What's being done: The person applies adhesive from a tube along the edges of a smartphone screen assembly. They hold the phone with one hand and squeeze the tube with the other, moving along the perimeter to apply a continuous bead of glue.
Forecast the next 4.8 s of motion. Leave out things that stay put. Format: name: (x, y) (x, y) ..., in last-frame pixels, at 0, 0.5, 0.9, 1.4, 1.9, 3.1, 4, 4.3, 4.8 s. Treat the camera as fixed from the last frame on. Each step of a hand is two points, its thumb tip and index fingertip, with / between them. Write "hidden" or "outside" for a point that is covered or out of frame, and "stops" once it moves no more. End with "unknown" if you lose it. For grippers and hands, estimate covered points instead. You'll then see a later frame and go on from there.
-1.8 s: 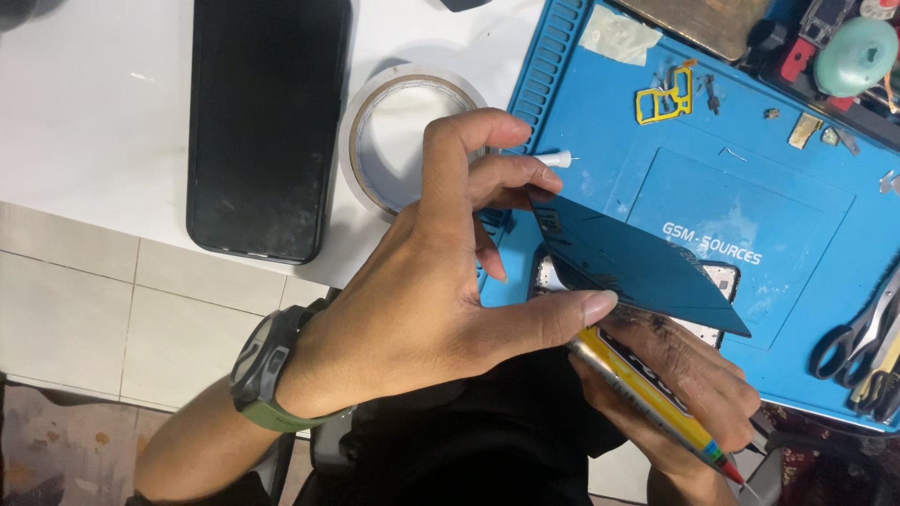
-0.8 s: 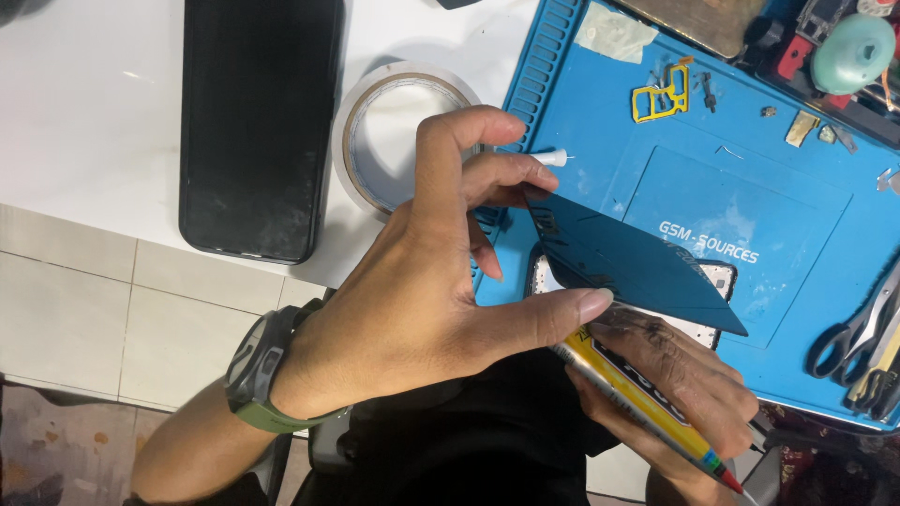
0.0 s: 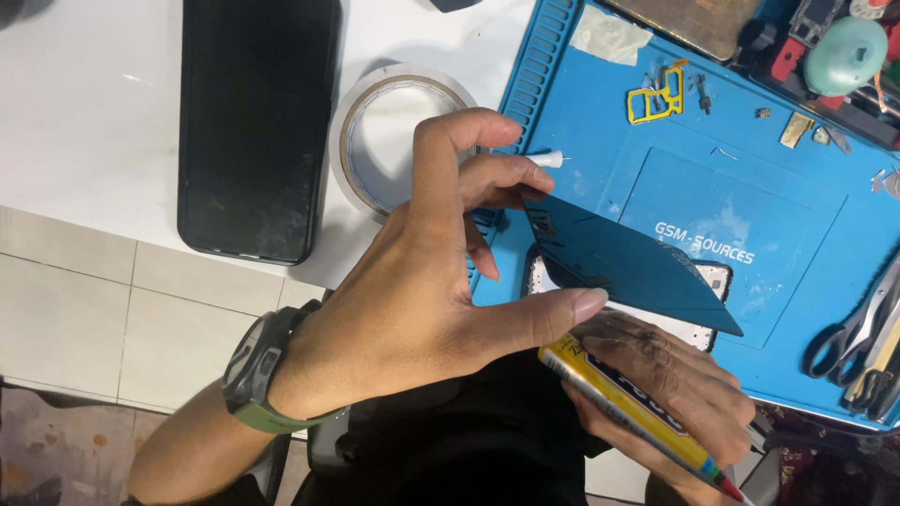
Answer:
black phone screen panel: (623, 264) (659, 313) (660, 352) (675, 361) (684, 361) stops
yellow T-7000 glue tube: (636, 413) outside (857, 299) stops
small white glue cap: (546, 159) (546, 159) (546, 159) outside (839, 411) (832, 403) stops
left hand: (584, 312)/(514, 147) (580, 363)/(517, 211) (568, 405)/(512, 289) (577, 415)/(544, 328) (594, 418)/(575, 347) (590, 423)/(571, 359) stops
right hand: (560, 386)/(588, 338) (840, 325)/(878, 295) (708, 176)/(742, 132) outside (814, 404)/(832, 401) (808, 396)/(833, 392) stops

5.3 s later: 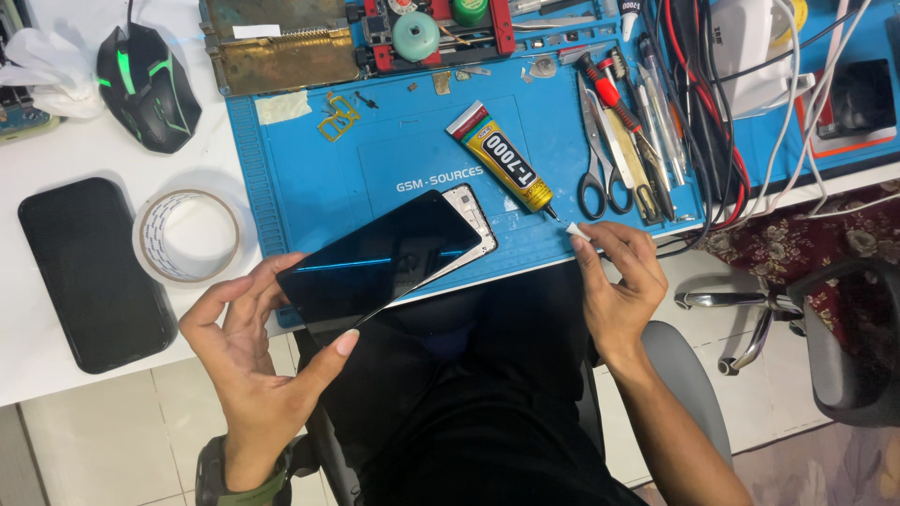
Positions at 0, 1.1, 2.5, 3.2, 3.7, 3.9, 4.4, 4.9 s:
black phone screen panel: (375, 264) (373, 265) (361, 268) (362, 267) (347, 277) (343, 276) (326, 260) (311, 257)
yellow T-7000 glue tube: (501, 156) (501, 156) (475, 132) (472, 131) (465, 133) (469, 136) (452, 136) (452, 136)
small white glue cap: (577, 232) (572, 221) hidden hidden hidden hidden (498, 198) (498, 198)
left hand: (352, 337)/(250, 291) (350, 338)/(247, 293) (343, 347)/(236, 297) (344, 344)/(238, 297) (334, 345)/(225, 302) (321, 340)/(217, 297) (292, 319)/(203, 277) (283, 315)/(196, 269)
right hand: (575, 237)/(584, 225) (567, 227)/(573, 216) (532, 200)/(513, 148) (527, 197)/(509, 148) (524, 196)/(511, 148) (520, 194)/(512, 145) (356, 396)/(346, 369) (335, 348)/(330, 323)

